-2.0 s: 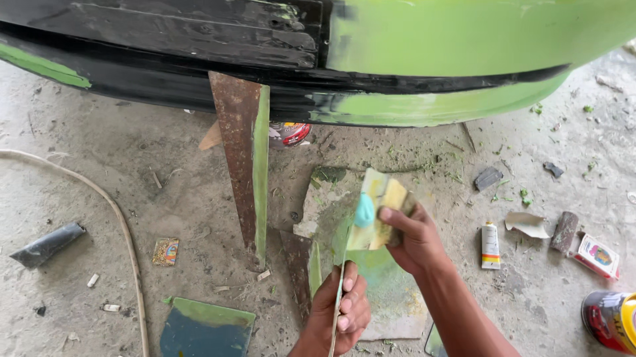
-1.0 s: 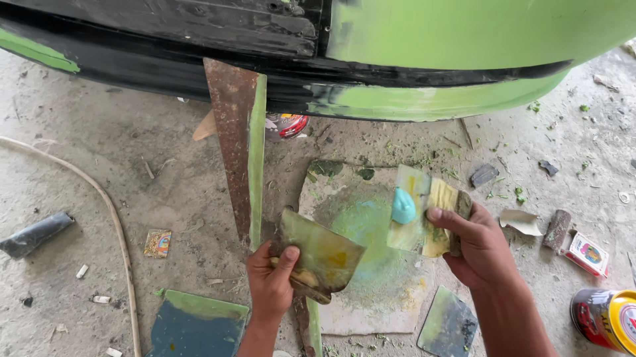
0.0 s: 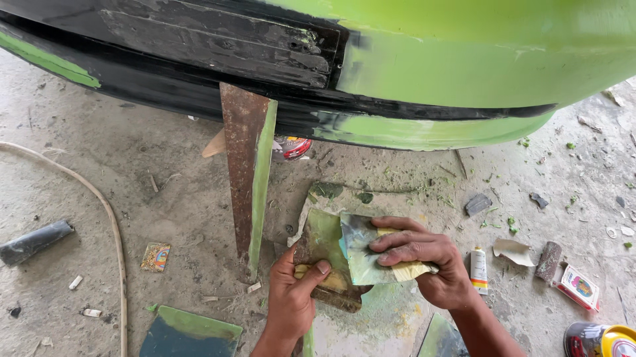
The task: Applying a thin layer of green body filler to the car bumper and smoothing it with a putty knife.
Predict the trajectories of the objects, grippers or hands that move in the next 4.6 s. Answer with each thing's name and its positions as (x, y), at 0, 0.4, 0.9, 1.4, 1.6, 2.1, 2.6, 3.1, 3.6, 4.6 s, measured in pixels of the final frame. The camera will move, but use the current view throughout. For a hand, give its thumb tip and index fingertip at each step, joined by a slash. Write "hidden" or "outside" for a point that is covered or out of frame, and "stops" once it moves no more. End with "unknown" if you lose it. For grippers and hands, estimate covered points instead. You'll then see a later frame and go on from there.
wide rusty putty knife: (326, 260) (325, 261) (329, 265) (320, 264) (321, 266) (333, 258) (375, 284) (343, 253) (348, 262) (309, 248)
putty knife with yellowish grip: (383, 250) (382, 249) (412, 225) (408, 243) (406, 251) (441, 247) (409, 224) (416, 279) (413, 247) (398, 233)
left hand: (329, 266)/(328, 250) (326, 274)/(327, 257) (314, 276)/(314, 266) (305, 270)/(303, 260) (306, 273)/(304, 256) (321, 270)/(325, 253) (358, 293)/(362, 265) (329, 266)/(333, 250) (338, 275)/(345, 256) (300, 262)/(295, 238)
right hand: (411, 278)/(380, 267) (394, 261)/(379, 270) (421, 242)/(415, 231) (413, 256)/(402, 245) (420, 257)/(406, 249) (443, 248)/(426, 208) (420, 231)/(412, 199) (398, 267)/(376, 245) (401, 242)/(383, 226) (403, 249)/(399, 240)

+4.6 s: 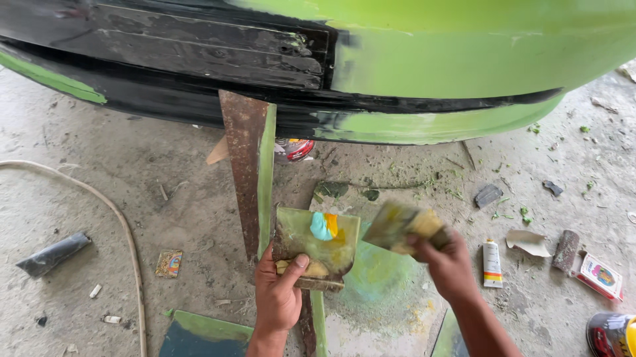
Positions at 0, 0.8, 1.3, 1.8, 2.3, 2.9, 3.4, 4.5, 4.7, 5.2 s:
wide rusty putty knife: (314, 248) (343, 287) (342, 259) (319, 258) (357, 258) (329, 248) (351, 263) (324, 239) (320, 240) (325, 249)
putty knife with yellowish grip: (403, 229) (371, 246) (390, 239) (417, 220) (438, 262) (387, 240) (408, 236) (358, 244) (353, 243) (369, 243)
left hand: (305, 263)/(299, 239) (355, 285)/(346, 251) (343, 275)/(338, 257) (309, 276)/(307, 255) (349, 276)/(354, 258) (335, 270)/(332, 248) (352, 282)/(348, 252) (338, 265)/(335, 244) (332, 268)/(329, 253) (330, 269)/(322, 249)
right hand: (409, 245)/(404, 236) (374, 248)/(373, 245) (398, 251)/(385, 254) (424, 234)/(416, 227) (415, 251)/(396, 243) (393, 242)/(395, 237) (400, 249)/(399, 250) (375, 264)/(355, 242) (380, 270)/(353, 244) (382, 261)/(360, 248)

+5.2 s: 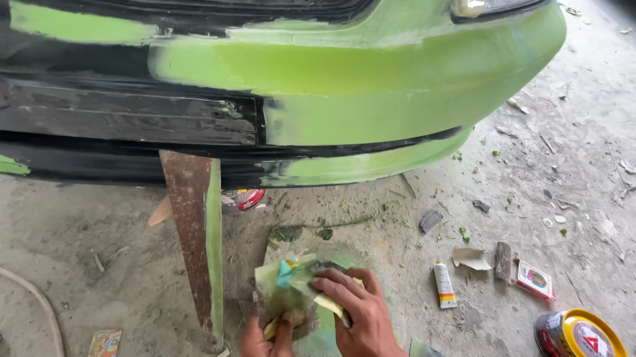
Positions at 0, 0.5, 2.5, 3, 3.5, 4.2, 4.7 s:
wide rusty putty knife: (280, 297) (279, 290) hidden (280, 279) (284, 290) (285, 291) (281, 297)
putty knife with yellowish grip: (318, 286) (318, 287) (353, 264) (317, 284) (325, 291) (340, 278) (368, 253)
right hand: (332, 302)/(309, 292) (339, 308)/(313, 290) (370, 274)/(347, 273) (344, 305)/(315, 283) (351, 304)/(318, 286) (367, 293)/(340, 284) (376, 267)/(370, 258)

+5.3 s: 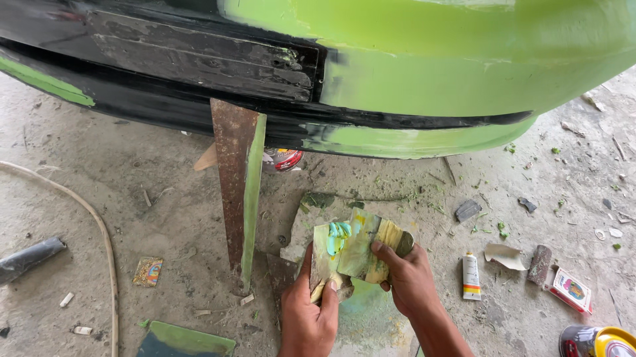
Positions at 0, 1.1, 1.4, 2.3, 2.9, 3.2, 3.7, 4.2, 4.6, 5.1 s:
wide rusty putty knife: (326, 263) (342, 282) (312, 255) (307, 259) (310, 261) (338, 277) (315, 259) (337, 272) (343, 285) (316, 261)
putty knife with yellowish grip: (372, 248) (379, 238) (368, 252) (357, 258) (360, 266) (391, 251) (384, 245) (399, 244) (381, 237) (355, 267)
left hand: (331, 289)/(315, 249) (332, 299)/(330, 278) (316, 278)/(317, 265) (314, 281)/(298, 260) (313, 279)/(304, 253) (331, 297)/(324, 273) (317, 284)/(312, 261) (337, 295)/(326, 259) (331, 303)/(330, 285) (321, 281)/(313, 250)
right hand: (373, 249)/(380, 260) (392, 255)/(374, 248) (382, 264)/(367, 242) (375, 287)/(350, 260) (395, 294)/(362, 270) (405, 263)/(388, 262) (394, 252)/(393, 243) (385, 258)/(377, 255) (397, 249)/(378, 248) (373, 288)/(347, 261)

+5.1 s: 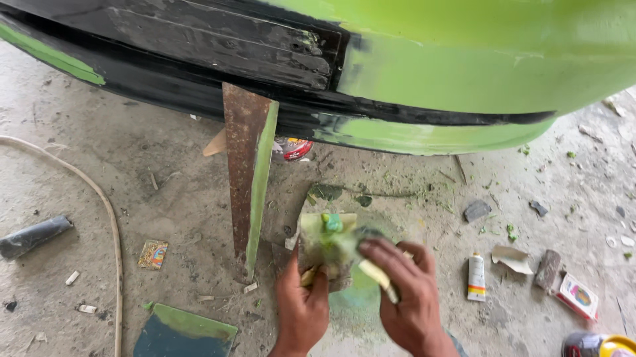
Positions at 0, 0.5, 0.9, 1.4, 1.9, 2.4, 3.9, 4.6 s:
wide rusty putty knife: (322, 252) (326, 252) (325, 253) (333, 263) (321, 255) (342, 289) (317, 255) (340, 269)
putty knife with yellowish grip: (362, 260) (354, 243) (354, 243) (394, 244) (406, 239) (374, 251) (363, 261) (399, 249)
left hand: (326, 272)/(319, 240) (325, 273)/(313, 242) (321, 272)/(312, 240) (328, 281)/(322, 252) (320, 277)/(317, 254) (349, 293)/(340, 252) (323, 274)/(316, 251) (340, 286)/(336, 260)
right hand: (379, 281)/(354, 254) (381, 272)/(357, 245) (382, 271)/(357, 246) (413, 259)/(392, 252) (414, 247)/(412, 240) (377, 253)/(378, 259) (387, 294)/(358, 253) (413, 260)/(397, 259)

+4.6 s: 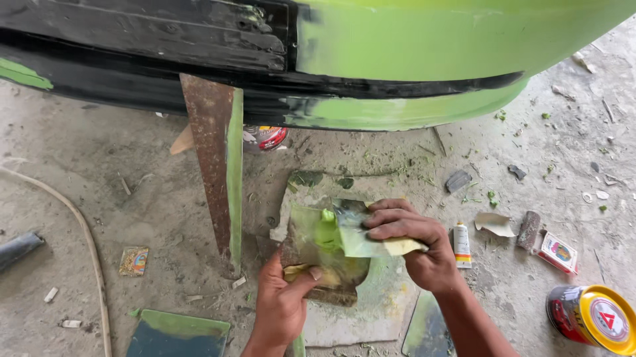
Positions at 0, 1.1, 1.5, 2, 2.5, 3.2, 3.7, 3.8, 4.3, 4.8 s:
wide rusty putty knife: (320, 256) (330, 267) (298, 243) (296, 246) (299, 254) (298, 300) (317, 259) (312, 255) (327, 263) (312, 255)
putty knife with yellowish grip: (374, 230) (352, 221) (367, 233) (386, 217) (368, 239) (324, 244) (386, 224) (367, 239) (376, 218) (408, 208)
left hand: (321, 273)/(316, 248) (336, 276)/(337, 252) (298, 266)/(291, 242) (292, 272)/(283, 248) (290, 275)/(280, 245) (305, 288)/(324, 297) (305, 273)/(301, 247) (311, 268)/(304, 241) (316, 278)/(311, 254) (299, 266)/(291, 244)
right hand: (388, 240)/(372, 240) (366, 222)/(371, 222) (374, 237)/(372, 230) (389, 230)/(382, 227) (377, 242)/(372, 241) (324, 245)/(322, 243) (405, 231)/(392, 222) (398, 256)/(375, 247) (391, 237)/(373, 237) (415, 224)/(400, 212)

